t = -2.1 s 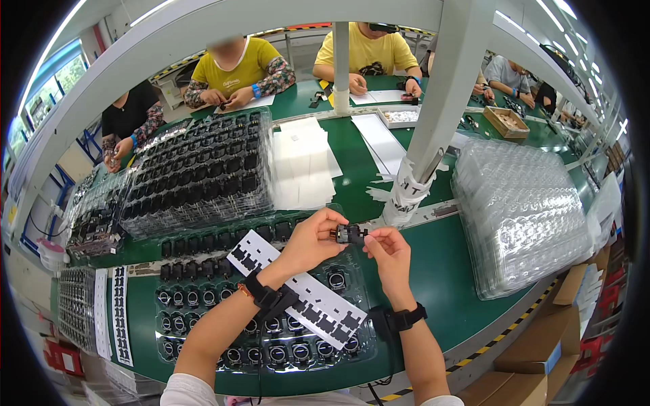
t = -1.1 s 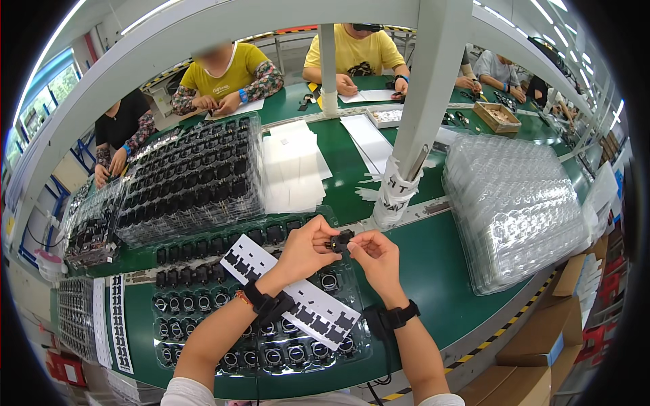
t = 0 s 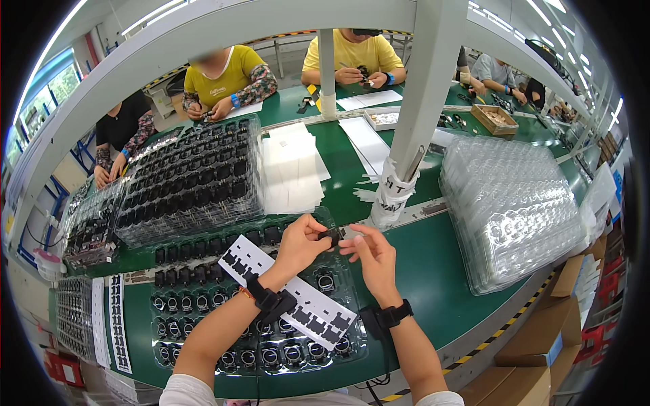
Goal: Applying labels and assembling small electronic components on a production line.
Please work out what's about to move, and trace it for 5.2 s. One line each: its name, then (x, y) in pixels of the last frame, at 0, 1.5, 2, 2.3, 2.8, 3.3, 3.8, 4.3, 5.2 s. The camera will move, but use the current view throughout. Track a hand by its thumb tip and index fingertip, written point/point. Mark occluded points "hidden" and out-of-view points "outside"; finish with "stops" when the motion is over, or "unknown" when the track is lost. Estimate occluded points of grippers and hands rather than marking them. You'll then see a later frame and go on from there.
black watch case: (330, 236) (326, 241) (319, 239) (318, 236) (321, 256) stops
white sheet of black stickers: (291, 294) (291, 294) (291, 294) (291, 294) (291, 294) (291, 294) (291, 294) (290, 282) (173, 303)
left hand: (328, 239)/(320, 232) (330, 242)/(334, 236) (322, 242)/(324, 232) (320, 237)/(313, 227) (322, 243)/(315, 239) (312, 258)/(310, 247) (146, 338)/(138, 322) (169, 339)/(158, 308) (190, 335)/(192, 316)
right hand: (354, 238)/(349, 232) (362, 234)/(356, 232) (361, 234)/(354, 233) (362, 234)/(355, 233) (360, 236)/(354, 234) (399, 285)/(393, 275) (389, 374)/(388, 347) (333, 335)/(345, 303) (196, 352)/(184, 330)

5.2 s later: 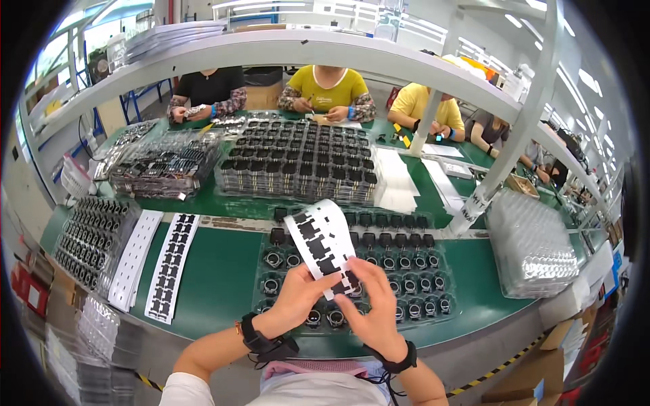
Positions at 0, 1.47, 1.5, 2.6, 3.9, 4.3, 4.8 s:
black watch case: (273, 259) (273, 259) (273, 259) (273, 259) (273, 260) (275, 262) (314, 226)
white sheet of black stickers: (323, 244) (345, 244) (349, 240) (323, 209) (326, 222) stops
left hand: (336, 276)/(340, 259) (359, 277)/(355, 268) (363, 273)/(359, 262) (344, 243)/(340, 232) (279, 257)/(270, 238) (268, 268)/(272, 248) (306, 230)/(307, 226)
right hand: (342, 293)/(356, 263) (368, 278)/(370, 275) (370, 275)/(372, 272) (354, 242)/(349, 243) (360, 237)/(359, 231) stops

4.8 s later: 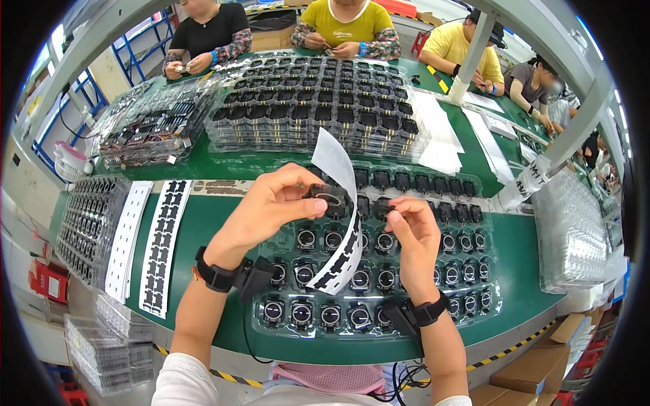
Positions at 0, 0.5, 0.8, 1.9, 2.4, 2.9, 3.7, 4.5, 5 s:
black watch case: (330, 201) (348, 211) (356, 216) (336, 215) (314, 202) (282, 230) (275, 238) stops
white sheet of black stickers: (351, 203) (351, 203) (351, 203) (351, 203) (354, 209) (377, 198) (357, 217) (364, 213) (356, 222)
black die-cut sticker: (383, 208) (387, 206) (364, 215) (338, 214) (314, 199) hidden hidden hidden hidden
left hand: (321, 203)/(322, 197) (341, 222)/(352, 195) (349, 235)/(356, 200) (334, 220)/(331, 205) (320, 210)/(324, 186) (285, 227)/(282, 211) (320, 343)/(322, 342) (314, 343)/(288, 310) (326, 342)/(311, 310)
right hand: (393, 212)/(397, 208) (401, 212)/(404, 209) (377, 229)/(383, 223) (376, 227)/(369, 218) (349, 253)/(340, 244) (366, 237)/(370, 236) (388, 226)/(403, 202) (393, 222)/(412, 198) (393, 220)/(411, 197)

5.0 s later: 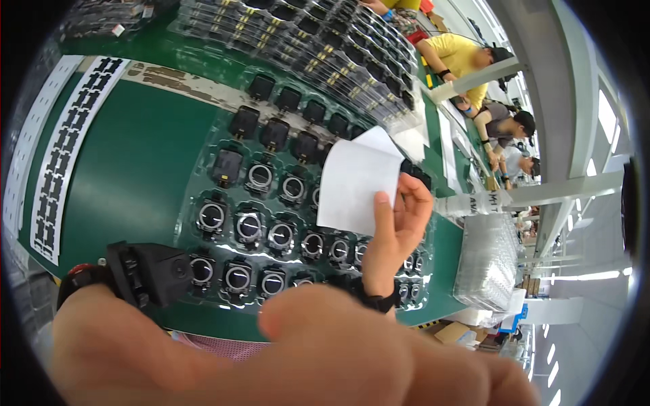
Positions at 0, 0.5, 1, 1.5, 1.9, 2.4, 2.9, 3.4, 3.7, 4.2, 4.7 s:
white sheet of black stickers: (357, 185) (362, 187) (356, 186) (352, 190) (356, 188) (348, 188) (350, 187) (351, 189) (344, 188) (348, 191) (342, 191)
left hand: (406, 368)/(399, 333) (336, 354)/(315, 322) (365, 363)/(350, 336) (373, 370)/(360, 349) (374, 377)/(362, 355) (390, 383)/(384, 367) (376, 378)/(370, 361) (393, 383)/(392, 369) (405, 381)/(405, 370) (387, 374)/(389, 362) (410, 379)/(415, 370)
right hand: (381, 193)/(406, 177) (391, 191)/(410, 172) (389, 188)/(408, 170) (382, 191)/(400, 170) (381, 187)/(399, 168) (375, 190)/(395, 169) (379, 187)/(397, 166) (379, 190)/(398, 169) (370, 187)/(390, 165) (376, 192)/(393, 165) (369, 191)/(384, 160)

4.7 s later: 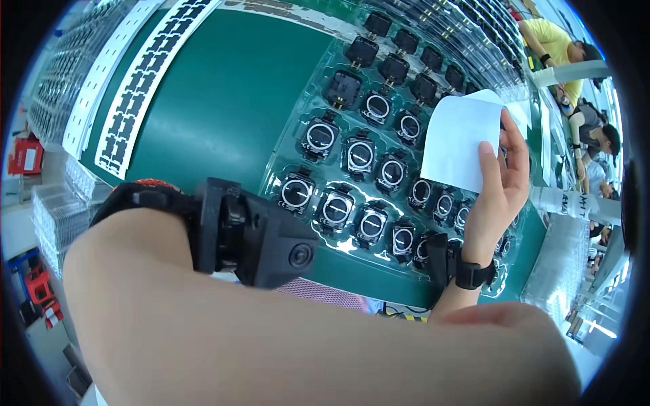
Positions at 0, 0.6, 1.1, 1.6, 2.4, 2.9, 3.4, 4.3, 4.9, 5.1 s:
white sheet of black stickers: (461, 140) (459, 144) (466, 142) (466, 142) (456, 140) (453, 139) (456, 128) (492, 113) (485, 65) (464, 57)
left hand: (489, 368)/(497, 357) (470, 353)/(478, 345) (457, 356)/(467, 349) (447, 352)/(458, 350) (438, 348)/(449, 349) (422, 355)/(436, 358) (481, 349)/(487, 363) (428, 120)/(434, 123) (459, 116)/(459, 109) (453, 126)/(457, 119)
right hand: (489, 146)/(505, 118) (482, 148)/(495, 124) (488, 146)/(498, 122) (490, 148)/(499, 123) (482, 144)/(490, 121) (481, 143)/(489, 120) (471, 145)/(481, 122) (479, 148)/(512, 120) (474, 149)/(489, 135) (466, 147)/(483, 137)

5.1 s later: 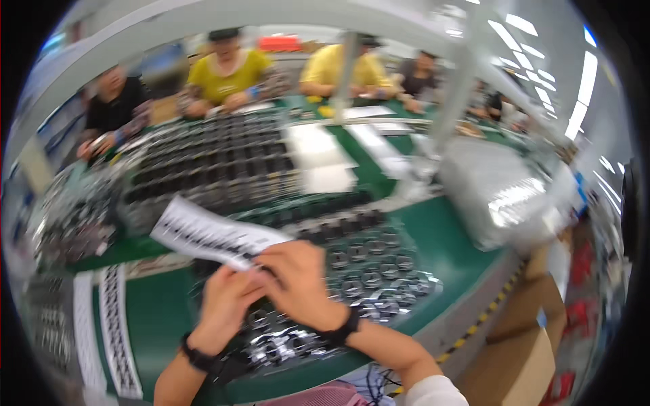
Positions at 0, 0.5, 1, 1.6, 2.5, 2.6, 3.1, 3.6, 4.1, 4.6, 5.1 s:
white sheet of black stickers: (218, 235) (224, 247) (220, 248) (216, 248) (220, 248) (216, 247) (211, 252) (214, 251) (213, 246) (215, 243) (213, 248)
left hand: (249, 272)/(254, 262) (236, 265)/(240, 258) (223, 258)/(227, 251) (225, 262)/(228, 255) (232, 266)/(236, 259) (232, 267)/(237, 260) (227, 265)/(232, 258) (229, 261)/(233, 255) (223, 262)/(224, 253) (227, 259)/(229, 250) (235, 269)/(239, 266)
right hand: (263, 276)/(262, 263) (253, 276)/(262, 259) (248, 271)/(259, 257) (247, 274)/(256, 262) (250, 273)/(253, 252) (248, 276)/(253, 261) (248, 272)/(256, 268) (247, 270)/(255, 267) (243, 274)/(249, 262) (247, 272)/(250, 258) (245, 277)/(250, 268)

